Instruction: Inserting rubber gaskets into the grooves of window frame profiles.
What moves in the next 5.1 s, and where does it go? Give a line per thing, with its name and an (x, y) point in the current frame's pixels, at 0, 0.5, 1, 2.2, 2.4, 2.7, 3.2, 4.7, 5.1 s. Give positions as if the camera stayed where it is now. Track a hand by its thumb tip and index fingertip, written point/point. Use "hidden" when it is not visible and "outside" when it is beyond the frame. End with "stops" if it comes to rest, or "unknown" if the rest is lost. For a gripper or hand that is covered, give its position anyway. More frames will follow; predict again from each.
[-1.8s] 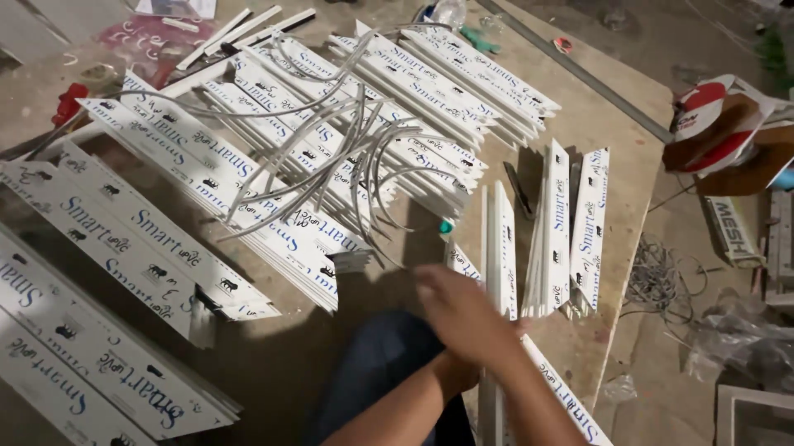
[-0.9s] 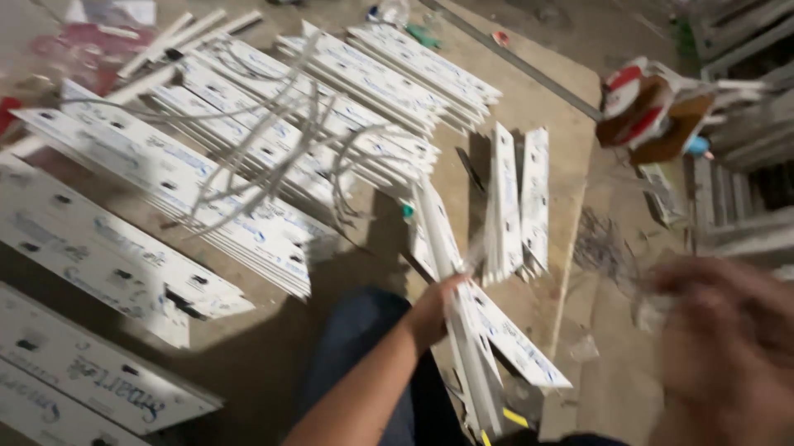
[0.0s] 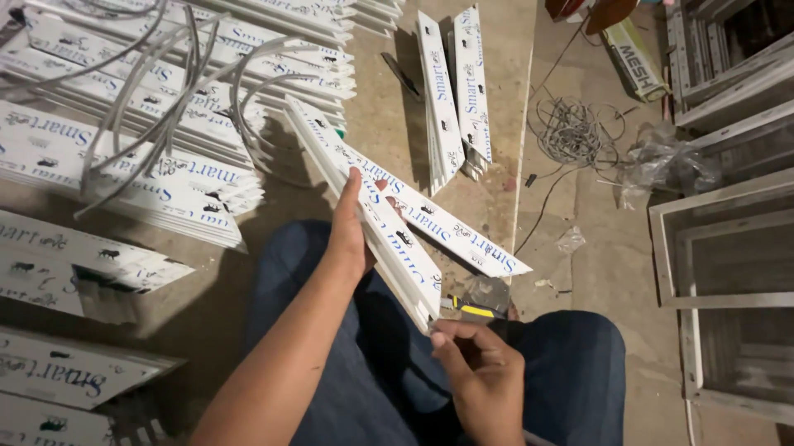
white mitred window profile: (368, 213) (365, 215) (364, 212) (346, 193) (331, 191) (354, 214) (349, 212) (364, 210) (381, 215)
grey rubber gasket strip: (478, 372) (464, 373) (458, 380) (383, 306) (348, 228) (361, 244) (343, 210) (360, 218) (378, 216)
left hand: (351, 171)/(384, 185) (351, 173)/(382, 185) (350, 174)/(382, 182) (313, 192)/(357, 190) (306, 186)/(364, 181) (325, 193)/(364, 192) (321, 191)/(382, 169) (338, 191)/(369, 186) (352, 192)/(389, 191)
right hand: (438, 338)/(438, 327) (435, 337)/(437, 326) (440, 345)/(436, 330) (337, 348)/(386, 288) (303, 255)/(337, 229) (366, 336)/(386, 285) (312, 222)/(333, 203) (365, 297)/(365, 251) (359, 262)/(363, 225)

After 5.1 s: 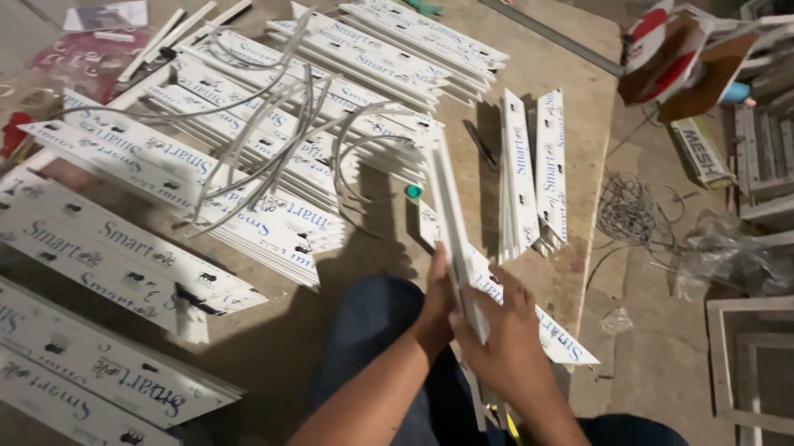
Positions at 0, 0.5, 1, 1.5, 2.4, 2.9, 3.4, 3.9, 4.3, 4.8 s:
white mitred window profile: (463, 273) (494, 279) (485, 290) (483, 287) (468, 255) (469, 262) (466, 256) (468, 259) (476, 260) (508, 282)
grey rubber gasket strip: (460, 273) (493, 267) hidden hidden hidden hidden hidden hidden hidden hidden
grey rubber gasket strip: hidden (353, 161) (340, 154) (703, 297) outside outside outside outside outside (541, 428)
left hand: (438, 246)/(473, 250) (462, 257)/(473, 252) (487, 266)/(497, 269) (484, 260)/(486, 281) (477, 247)/(466, 240) (476, 247)/(466, 243) (483, 250)/(467, 242) (479, 248)/(458, 241) (493, 256)/(475, 247) (506, 266)/(494, 255)
right hand: (452, 321)/(459, 286) (381, 244)/(374, 237) (400, 200)/(376, 189) (793, 309)/(788, 293) (563, 417)/(572, 404) (568, 413)/(582, 411) (564, 405)/(589, 404) (568, 417)/(572, 412) (557, 405)/(555, 388) (528, 288)/(535, 278)

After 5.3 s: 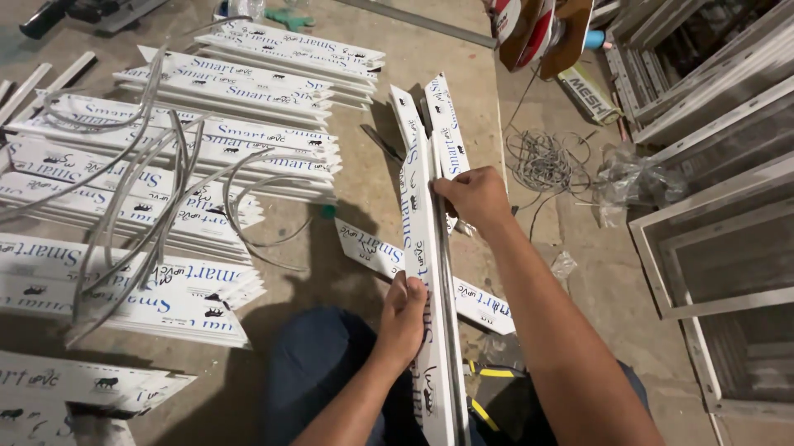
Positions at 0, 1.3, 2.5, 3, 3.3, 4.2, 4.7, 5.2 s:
white mitred window profile: (428, 279) (425, 279) (423, 285) (413, 290) (415, 324) (406, 312) (398, 304) (403, 313)
white mitred window profile: (428, 279) (428, 279) (428, 279) (428, 279) (427, 283) (420, 281) (410, 273) (416, 284)
grey rubber gasket strip: (452, 322) (432, 286) (431, 285) (411, 301) (413, 335) hidden hidden hidden
left hand: (417, 282)/(431, 274) (401, 264)/(426, 265) (402, 267)/(424, 265) (417, 278)/(418, 278) (410, 298)/(409, 302) (404, 300)/(412, 301) (409, 306)/(415, 301) (434, 320)/(433, 323)
right hand: (436, 185)/(443, 197) (431, 249)/(444, 247) (435, 327)/(435, 297) (457, 353)/(445, 292) (461, 318)/(459, 283) (464, 350)/(457, 277) (440, 329)/(447, 264) (446, 318)/(450, 276)

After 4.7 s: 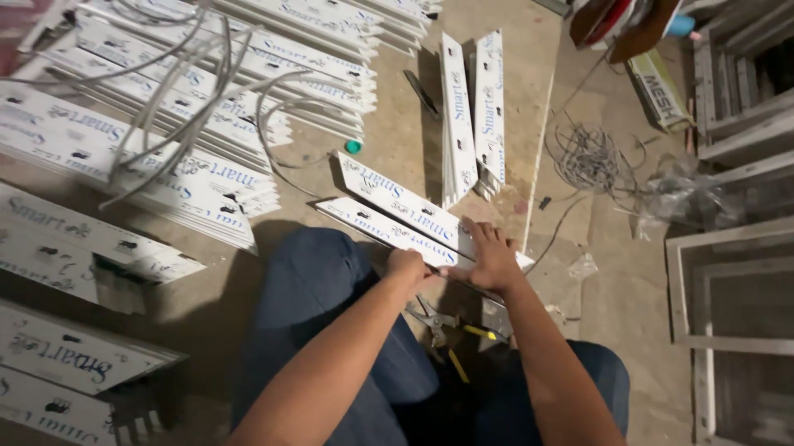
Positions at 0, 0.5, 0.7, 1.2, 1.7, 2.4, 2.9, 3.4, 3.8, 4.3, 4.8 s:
white mitred window profile: (409, 247) (412, 256) (429, 249) stops
white mitred window profile: (428, 218) (431, 229) (426, 229) (448, 225) stops
white mitred window profile: (460, 115) (460, 115) (460, 115) (460, 115) (460, 115) (460, 115) (471, 129) (463, 143) (454, 209) (437, 190) (435, 190)
grey rubber gasket strip: (263, 118) (263, 118) (263, 118) (253, 111) (309, 106) (546, 298) (512, 270) (549, 306) (528, 348) (488, 376) (486, 372)
grey rubber gasket strip: hidden hidden hidden (270, 100) (301, 139) (596, 334) (510, 300) (583, 310) (551, 320) (526, 384) (523, 376)
left hand: (420, 254)/(427, 251) (441, 274)/(440, 277) (457, 297)/(447, 314) (464, 325)/(459, 316) (473, 287)/(463, 290) (459, 215)/(444, 215) (492, 154)/(464, 154) (464, 174)/(444, 157) (446, 206)/(472, 201) (441, 191)/(461, 191) (439, 192)/(465, 200)
right hand: (443, 276)/(467, 218) (452, 267)/(467, 230) (444, 251)/(451, 224) (290, 180)/(291, 152) (332, 162)/(335, 138) (596, 302)/(595, 285) (562, 311)/(569, 310) (537, 296)/(541, 299) (538, 291)/(511, 282) (508, 345)/(503, 338) (499, 338)/(494, 336)

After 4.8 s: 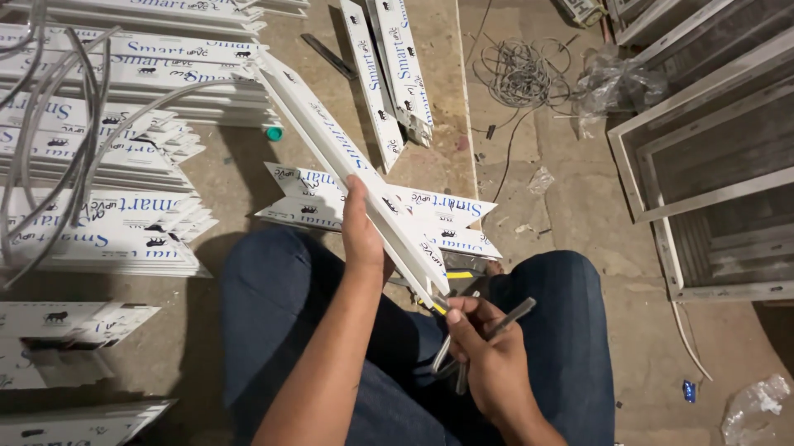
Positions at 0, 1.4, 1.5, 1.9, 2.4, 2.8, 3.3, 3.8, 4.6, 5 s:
white mitred window profile: (352, 176) (347, 183) (345, 183) (348, 179) (364, 159) (393, 160) (350, 129) (352, 134) (364, 140) (371, 143)
grey rubber gasket strip: (444, 353) (447, 356) (447, 356) (450, 355) (448, 366) (428, 332) (377, 244) (356, 188) (352, 156) (360, 163)
grey rubber gasket strip: (484, 341) (485, 342) (484, 342) (481, 337) (470, 345) (442, 362) (399, 333) (416, 353) (392, 246) (410, 231)
left hand: (350, 181)/(383, 180) (341, 184)/(385, 189) (341, 185)/(385, 188) (346, 185)/(389, 189) (363, 181)/(371, 155) (372, 186)/(382, 148) (322, 146)/(349, 118) (322, 149)/(348, 118) (326, 154)/(357, 124) (337, 161)/(363, 138)
right hand: (452, 311)/(447, 310) (450, 311)/(446, 309) (448, 311)/(445, 309) (455, 311)/(442, 299) (486, 311)/(472, 303) (418, 302)/(428, 337) (369, 270)/(370, 275) (375, 279)/(379, 256) (360, 201)/(359, 211) (376, 198)/(358, 192)

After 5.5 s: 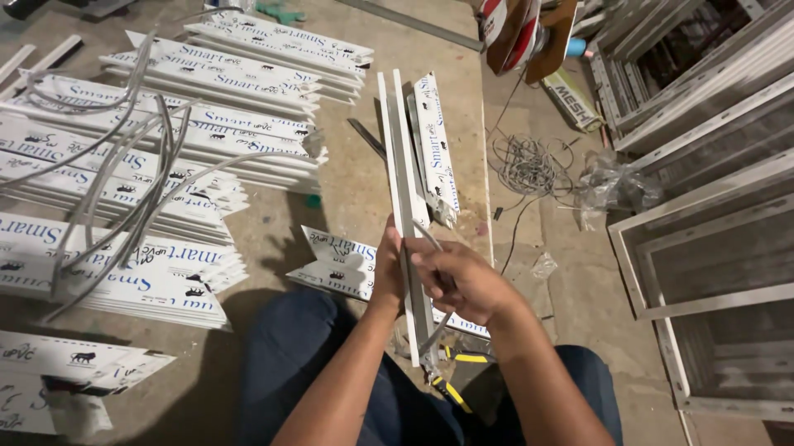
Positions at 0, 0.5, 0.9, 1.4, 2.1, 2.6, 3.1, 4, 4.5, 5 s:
white mitred window profile: (407, 217) (412, 210) (387, 195) (366, 205) (374, 206) (382, 211) (389, 216) (445, 229) (463, 250) (484, 262)
grey rubber gasket strip: (409, 229) (414, 221) (397, 207) (375, 207) (382, 209) (389, 213) (398, 218) hidden hidden hidden
grey rubber gasket strip: (449, 291) (477, 290) (524, 381) (546, 375) (551, 372) (552, 372) (551, 381) (463, 369) (467, 365) (484, 283)
left hand: (386, 226)/(408, 207) (398, 225)/(413, 205) (400, 224)/(383, 208) (381, 222)/(362, 219) (387, 224)/(369, 221) (392, 227)/(374, 223) (400, 229)/(380, 222) (452, 251)/(427, 236) (464, 257)/(455, 247) (480, 274)/(474, 260)
right hand: (420, 257)/(399, 249) (491, 243)/(434, 258) (526, 321)/(504, 333) (470, 347)/(476, 340) (471, 346)/(476, 340) (469, 339)/(478, 334) (471, 355)/(488, 338) (461, 240)/(467, 241) (471, 305)/(476, 301) (505, 228)/(507, 234)

